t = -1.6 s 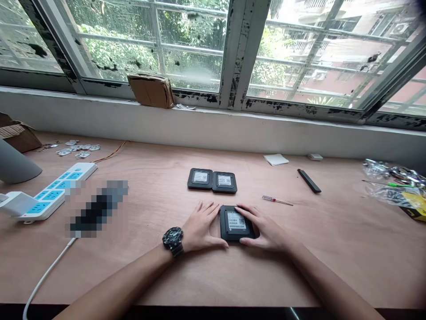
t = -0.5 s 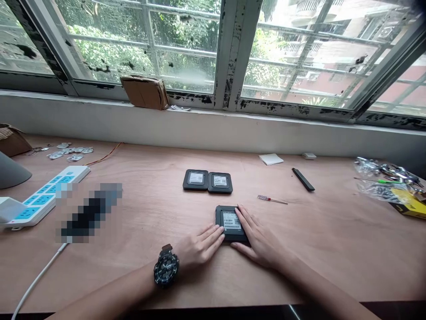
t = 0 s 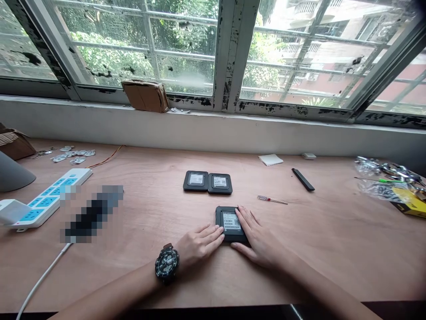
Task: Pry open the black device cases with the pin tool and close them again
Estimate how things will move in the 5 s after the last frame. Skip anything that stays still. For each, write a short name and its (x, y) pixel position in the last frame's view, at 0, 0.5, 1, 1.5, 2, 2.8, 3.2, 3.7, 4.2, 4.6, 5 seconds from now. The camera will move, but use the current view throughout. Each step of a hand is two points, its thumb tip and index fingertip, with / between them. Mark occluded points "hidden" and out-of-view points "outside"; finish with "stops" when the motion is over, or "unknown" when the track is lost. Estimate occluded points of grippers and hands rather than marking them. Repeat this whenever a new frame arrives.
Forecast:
black device case with white label: (231, 223) (231, 224) (233, 233) (233, 231) (233, 232) (233, 232) (233, 232) (233, 232) (234, 233) (232, 231) (189, 218)
red-handled pin tool: (271, 199) (271, 199) (264, 202) (255, 206) (245, 211) (244, 212) (224, 212) (222, 212) (260, 196) (267, 199) (274, 203)
left hand: (213, 242)/(226, 239) (215, 243)/(225, 238) (216, 247)/(219, 224) (225, 250)/(222, 214) (211, 241)/(213, 208) (208, 233)/(210, 209) (202, 222)/(205, 207) (200, 220)/(204, 208) (207, 244)/(227, 226) (253, 263)/(256, 232) (199, 235)/(201, 208)
right hand: (234, 245)/(235, 211) (232, 245)/(235, 211) (256, 199)/(253, 196) (261, 196)/(260, 197) (251, 203)/(247, 197) (251, 205)/(243, 203) (232, 202)/(229, 203) (228, 204)/(223, 203) (259, 198)/(260, 197) (253, 207)/(251, 206) (240, 209)/(233, 203)

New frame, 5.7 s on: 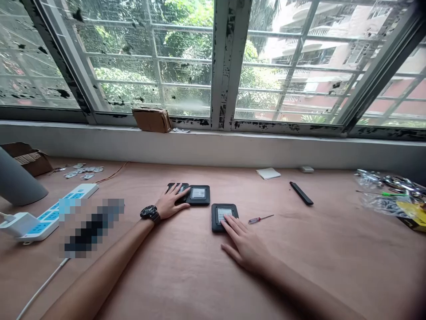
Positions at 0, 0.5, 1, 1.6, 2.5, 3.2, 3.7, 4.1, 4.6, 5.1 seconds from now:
black device case with white label: (177, 193) (197, 190) stops
black device case with white label: (225, 218) (227, 231) (226, 231) (230, 235) stops
black device case with white label: (199, 195) (218, 192) stops
red-handled pin tool: (260, 219) (260, 219) (256, 215) (252, 211) (242, 215) (243, 210) (223, 214) (227, 212) (250, 214) (268, 215)
left hand: (189, 205)/(190, 188) (209, 203)/(211, 190) (230, 257)/(228, 227) (211, 250)/(222, 239) (215, 251)/(223, 240) (204, 231)/(210, 223) (204, 229)/(208, 225) (203, 227)/(209, 224) (205, 228)/(209, 217) (229, 265)/(226, 210)
right hand: (224, 247)/(220, 221) (233, 241)/(226, 219) (252, 223)/(251, 223) (260, 202)/(255, 197) (249, 209)/(244, 205) (253, 201)/(247, 201) (227, 205)/(222, 206) (230, 203)/(228, 203) (251, 215)/(250, 212) (237, 230)/(242, 222)

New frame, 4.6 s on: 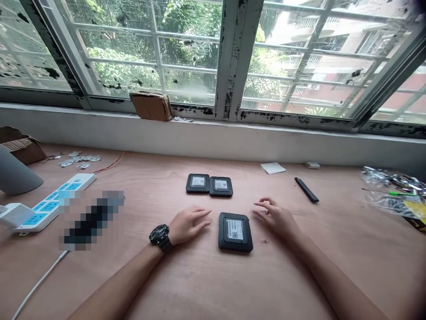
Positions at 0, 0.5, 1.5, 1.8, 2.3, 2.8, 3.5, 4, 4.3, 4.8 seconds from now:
black device case with white label: (236, 232) (236, 232) (233, 232) (234, 231) (232, 232) (202, 233) (210, 221) (211, 221) (211, 222) (222, 227)
black case lid: hidden hidden hidden hidden (234, 229) (240, 216) (243, 224) (242, 224) (242, 224) (265, 221)
red-handled pin tool: (255, 210) (272, 212) stops
left hand: (209, 224)/(213, 212) (234, 262)/(232, 206) (231, 262)/(226, 204) (230, 260)/(225, 204) (231, 262)/(226, 204) (200, 257)/(192, 217) (203, 245)/(201, 201) (198, 244)/(199, 203) (197, 244)/(199, 203) (206, 250)/(212, 207)
right hand: (257, 211)/(255, 208) (242, 226)/(247, 218) (226, 224)/(239, 216) (226, 225)/(240, 216) (230, 224)/(239, 218) (251, 217)/(250, 220) (260, 223)/(253, 228) (259, 242)/(256, 205) (255, 245)/(249, 206) (275, 216)/(269, 195)

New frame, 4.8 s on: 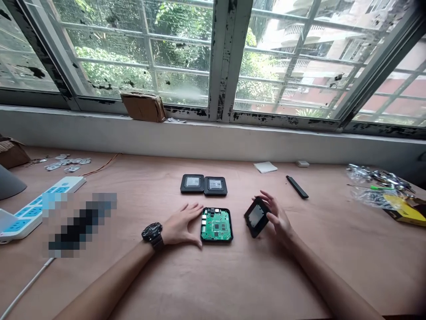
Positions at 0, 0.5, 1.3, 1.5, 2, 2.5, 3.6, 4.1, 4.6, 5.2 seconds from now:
black case lid: (257, 217) (219, 219) (213, 223) (213, 223) (214, 223) (214, 223) (213, 222) hidden hidden hidden
left hand: (200, 248)/(206, 205) (189, 215)/(191, 204) (189, 217)/(191, 206) (189, 217)/(192, 205) (189, 217)/(192, 205) (186, 214)/(189, 206) (186, 215)/(188, 207) (204, 243)/(211, 232) (204, 243)/(210, 232) (206, 248)/(208, 216)
right hand: (267, 211)/(261, 192) (210, 239)/(206, 203) (201, 243)/(198, 210) (201, 244)/(198, 211) (201, 243)/(198, 210) (201, 244)/(199, 210) (206, 240)/(202, 205) (220, 243)/(218, 207) (219, 243)/(218, 209) (257, 213)/(253, 212)

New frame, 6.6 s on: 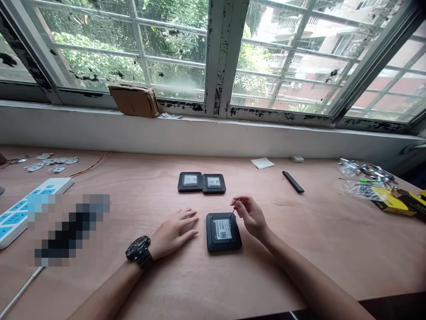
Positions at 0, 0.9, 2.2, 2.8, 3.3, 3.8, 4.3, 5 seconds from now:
black device case with white label: (190, 181) (190, 181) (190, 181) (190, 181) (190, 181) (206, 192) (213, 188) (216, 186)
black device case with white label: (224, 232) (224, 232) (225, 236) (199, 225) (164, 188) (181, 191) (190, 187) (192, 186)
black device case with white label: (214, 183) (214, 183) (214, 183) (214, 183) (214, 183) (231, 209) (225, 226) (222, 229)
red-handled pin tool: (234, 210) (214, 211) (262, 192) (260, 200) (259, 206) (259, 206) (259, 206) hidden
left hand: (196, 232)/(201, 218) (189, 223)/(193, 214) (196, 265)/(218, 240) (223, 249)/(226, 222) (186, 198)/(183, 175) (201, 206)/(202, 186) (209, 201)/(209, 183) (213, 217)/(215, 204)
right hand: (237, 203)/(234, 201) (218, 200)/(217, 202) (261, 192)/(263, 191) (244, 208)/(242, 203) (210, 201)/(210, 185) (229, 238)/(226, 216) (234, 265)/(223, 240) (250, 203)/(245, 199)

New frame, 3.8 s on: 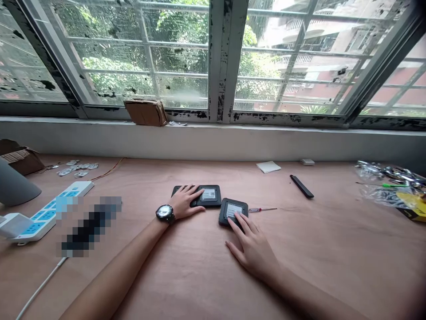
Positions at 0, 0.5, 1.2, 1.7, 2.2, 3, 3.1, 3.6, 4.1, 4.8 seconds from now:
black device case with white label: (209, 196) (217, 192) (219, 190) stops
black device case with white label: (185, 195) (194, 191) stops
black device case with white label: (234, 213) (226, 230) (223, 232) (231, 235) (236, 242) (237, 239) stops
red-handled pin tool: (261, 210) (261, 210) hidden hidden (258, 210) (247, 217) (247, 219) (244, 217) (225, 218) (250, 195)
left hand: (205, 209)/(205, 190) (212, 205)/(213, 186) (215, 221)/(218, 207) (223, 252)/(222, 216) (227, 265)/(231, 226) (229, 261)/(229, 225) (229, 261)/(229, 225) (226, 262)/(226, 225) (207, 238)/(213, 222) (206, 237)/(212, 224)
right hand: (231, 242)/(228, 219) (235, 270)/(224, 244) (253, 208)/(249, 203) (253, 210)/(252, 210) (263, 200)/(261, 196) (251, 214)/(247, 212) (249, 211)/(246, 213) (252, 209)/(242, 205) (228, 208)/(224, 213) (251, 198)/(250, 195)

